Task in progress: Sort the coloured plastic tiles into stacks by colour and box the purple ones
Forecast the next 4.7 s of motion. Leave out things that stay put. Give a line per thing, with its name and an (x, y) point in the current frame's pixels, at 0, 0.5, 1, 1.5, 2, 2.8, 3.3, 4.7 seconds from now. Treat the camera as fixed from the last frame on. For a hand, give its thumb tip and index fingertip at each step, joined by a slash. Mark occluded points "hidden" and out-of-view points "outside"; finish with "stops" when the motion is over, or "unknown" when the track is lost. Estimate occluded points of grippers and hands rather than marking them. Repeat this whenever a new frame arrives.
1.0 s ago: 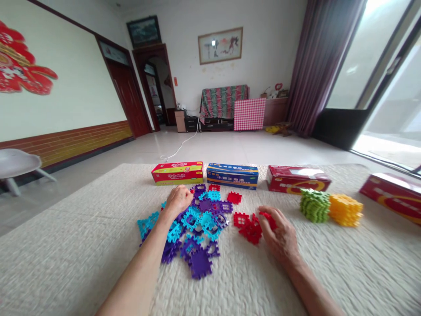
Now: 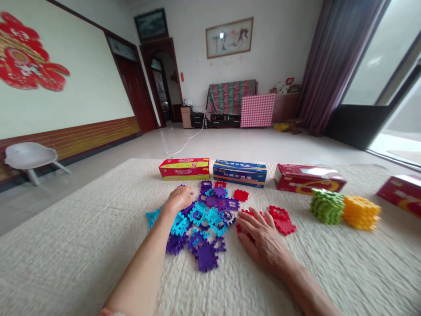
red tile with round hole: hidden hidden hidden hidden (187, 192) (202, 200) (211, 205) hidden
left hand: (191, 196)/(195, 197) (169, 201)/(170, 199) (174, 201)/(175, 199) (172, 199)/(173, 192) (183, 185)/(189, 180) (230, 217)/(232, 209) (203, 203)/(204, 208) (226, 186)/(223, 186)
right hand: (243, 234)/(235, 221) (252, 226)/(248, 217) (251, 226)/(248, 218) (251, 227)/(248, 218) (251, 227)/(249, 217) (249, 229)/(245, 222) (258, 225)/(254, 215) (261, 222)/(255, 213)

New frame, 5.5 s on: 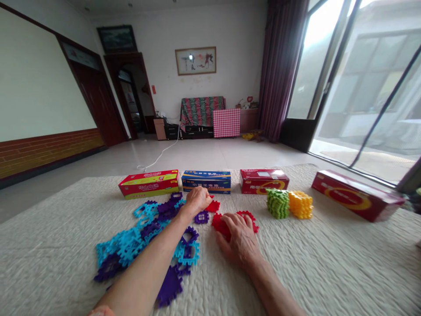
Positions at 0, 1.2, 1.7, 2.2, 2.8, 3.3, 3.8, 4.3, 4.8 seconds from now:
red window tile: hidden hidden hidden hidden hidden hidden (254, 227) (256, 218) (253, 218)
red triangle tile: hidden hidden hidden (252, 267) (272, 286) stops
left hand: (206, 198)/(208, 200) (203, 215)/(208, 210) (230, 214)/(233, 211) (235, 219)/(238, 224) (243, 229)/(247, 224) (233, 211)/(239, 216) (226, 207)/(232, 211) stops
right hand: (220, 232)/(220, 221) (228, 224)/(228, 212) (241, 218)/(242, 211) (250, 233)/(246, 225) (255, 230)/(251, 225) (270, 226)/(262, 221) (260, 231)/(250, 226) (261, 221)/(252, 211) (258, 225)/(252, 218)

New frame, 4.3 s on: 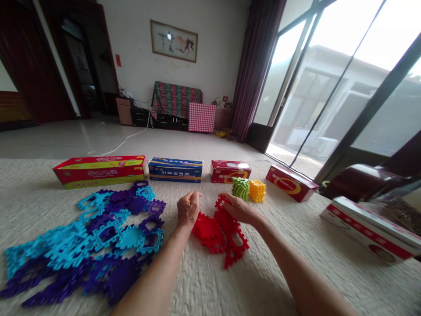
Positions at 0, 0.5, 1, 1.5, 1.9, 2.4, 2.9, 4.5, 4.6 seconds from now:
red cut-out square tile: hidden hidden hidden hidden (236, 216) (239, 217) (244, 215) (230, 205) (229, 201)
right hand: (225, 204)/(219, 197) (222, 208)/(218, 203) (225, 205)/(219, 198) (228, 205)/(222, 203) (240, 225)/(230, 217) (240, 213)/(234, 213) (248, 224)/(239, 211) (234, 217)/(228, 207) (232, 209)/(227, 200)

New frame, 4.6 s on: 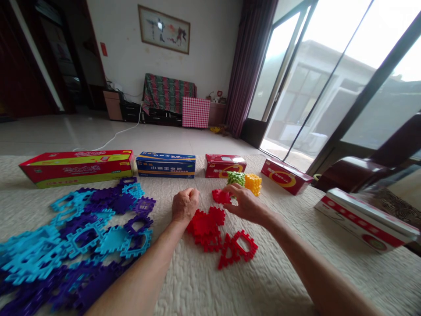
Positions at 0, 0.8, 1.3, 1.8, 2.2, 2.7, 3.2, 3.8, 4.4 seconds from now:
right hand: (227, 204)/(222, 195) (226, 193)/(221, 189) (215, 204)/(211, 191) (213, 196)/(210, 190) (207, 198)/(209, 192) (212, 201)/(210, 186) (214, 202)/(211, 194) (214, 204)/(211, 193) (225, 224)/(218, 214)

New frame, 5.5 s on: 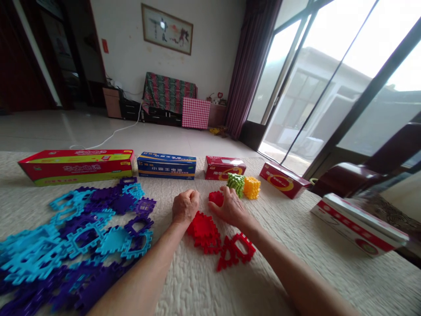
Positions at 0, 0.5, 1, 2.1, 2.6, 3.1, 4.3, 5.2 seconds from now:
stack of red tiles: (216, 198) (215, 200) (247, 208) (252, 207) (256, 208) stops
solid red square tile: (203, 226) (203, 226) (203, 226) (203, 226) (203, 226) (208, 229) (224, 217) hidden
right hand: (212, 203)/(220, 192) (213, 206)/(218, 197) (247, 215)/(246, 202) (248, 213)/(248, 200) (214, 241)/(207, 237) (222, 238)/(218, 238) (222, 222)/(223, 216) (238, 212)/(231, 206)

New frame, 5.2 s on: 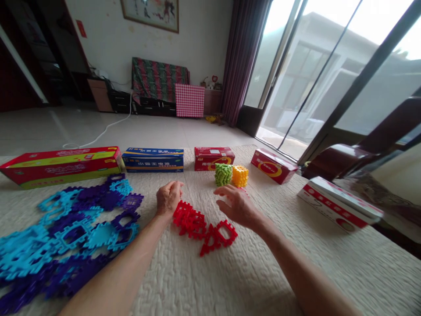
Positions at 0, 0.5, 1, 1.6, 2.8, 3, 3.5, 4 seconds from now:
red open-frame tile: (193, 220) (196, 220) (210, 206) (222, 196) hidden hidden hidden hidden
red tile with heart hole: (197, 229) (197, 229) (197, 229) (197, 229) (198, 228) (204, 220) (207, 210) (240, 190)
left hand: (178, 184)/(183, 187) (179, 184)/(184, 187) (179, 184)/(184, 188) (180, 185)/(185, 190) (173, 184)/(176, 179) (173, 185)/(177, 180) (175, 185)/(179, 181) (176, 186)/(180, 182)
right hand: (221, 202)/(215, 196) (196, 228)/(192, 223) (216, 200)/(212, 206) (225, 204)/(215, 193) (198, 240)/(194, 226) (202, 233)/(196, 214) (205, 218)/(204, 204) (245, 194)/(238, 185)

